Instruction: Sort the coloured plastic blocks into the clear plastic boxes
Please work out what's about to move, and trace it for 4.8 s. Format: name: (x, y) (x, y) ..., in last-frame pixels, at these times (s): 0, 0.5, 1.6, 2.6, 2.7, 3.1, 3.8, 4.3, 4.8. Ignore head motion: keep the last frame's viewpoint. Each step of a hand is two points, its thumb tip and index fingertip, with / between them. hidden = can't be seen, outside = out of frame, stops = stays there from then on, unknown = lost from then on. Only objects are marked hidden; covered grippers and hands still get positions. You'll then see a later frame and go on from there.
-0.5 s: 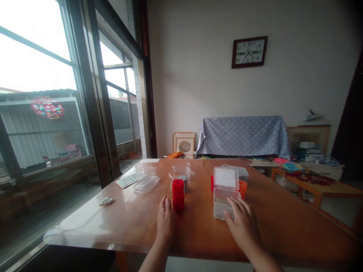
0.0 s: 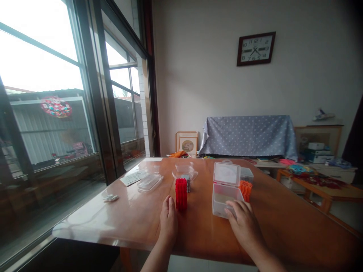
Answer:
clear plastic box with hinged lid: (227, 194) (204, 192) stops
red waffle block: (181, 181) (181, 181) (181, 181) (181, 181) (181, 181) (181, 179) (209, 190) (210, 195) (211, 195)
right hand: (227, 210)/(226, 205) (207, 203)/(204, 201) (216, 177)/(217, 185) (220, 177)/(217, 183) (220, 177)/(217, 183) (220, 176)/(217, 183) (225, 173)/(221, 180) stops

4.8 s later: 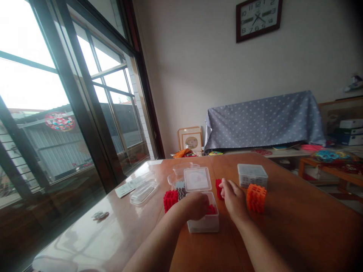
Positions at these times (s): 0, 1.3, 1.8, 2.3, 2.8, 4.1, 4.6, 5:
red waffle block: (171, 194) (171, 194) (170, 194) (203, 200) (208, 206) (210, 207) stops
left hand: (208, 211)/(208, 215) (167, 206)/(173, 189) (167, 202)/(172, 189) (201, 212)/(205, 194) (205, 217)/(206, 204) (204, 209)/(204, 213) (195, 193)/(197, 192) (165, 182)/(166, 182)

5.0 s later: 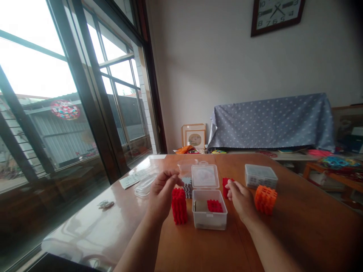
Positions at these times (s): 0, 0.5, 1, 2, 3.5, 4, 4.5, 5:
red waffle block: (179, 193) (179, 193) (179, 193) (174, 194) (197, 203) (197, 205) (197, 209) (196, 208)
left hand: (176, 176)/(177, 176) (161, 186)/(162, 187) (170, 185)/(173, 188) (170, 185)/(176, 189) (169, 184)/(177, 189) stops
right hand: (231, 181)/(227, 188) (223, 186)/(222, 193) (217, 195)/(216, 197) (175, 200)/(177, 185) (201, 211)/(199, 202) (199, 212)/(200, 207) (199, 198)/(194, 197) (195, 202)/(197, 210)

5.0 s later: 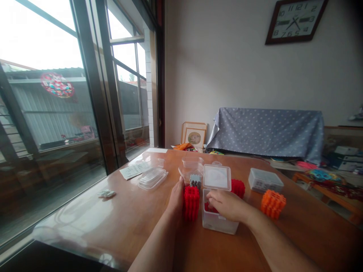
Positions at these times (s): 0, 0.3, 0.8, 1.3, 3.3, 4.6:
right hand: (211, 200)/(211, 208) (210, 200)/(209, 206) (217, 197)/(218, 205) (215, 198)/(220, 209) (236, 182)/(237, 192) (230, 185)/(228, 193)

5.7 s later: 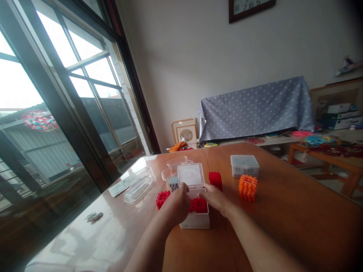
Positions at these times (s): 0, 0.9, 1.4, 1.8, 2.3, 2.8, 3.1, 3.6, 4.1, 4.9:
red waffle block: (163, 197) (163, 197) (163, 197) (163, 197) (163, 197) (163, 197) (163, 196) (186, 193) (192, 202) (191, 206)
left hand: (186, 197)/(189, 194) (192, 205)/(196, 201) (193, 211)/(198, 216) (195, 202)/(198, 208) (160, 192)/(163, 189) (160, 207)/(165, 191) (160, 205)/(165, 192) (187, 202)/(188, 189) (189, 211)/(193, 198) (187, 205)/(187, 209)
right hand: (200, 196)/(194, 188) (200, 195)/(194, 187) (199, 195)/(193, 187) (199, 195)/(193, 187) (196, 192)/(193, 189) (195, 191)/(193, 190) (196, 191)/(193, 190) stops

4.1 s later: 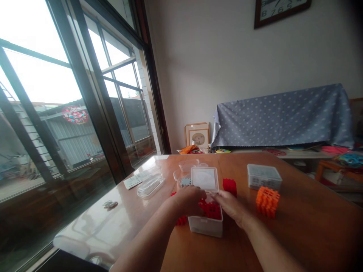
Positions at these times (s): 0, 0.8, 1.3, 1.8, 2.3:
left hand: (202, 214)/(205, 202) (199, 207)/(200, 211) (200, 206)/(203, 210) (176, 193)/(182, 188) (172, 204)/(178, 191)

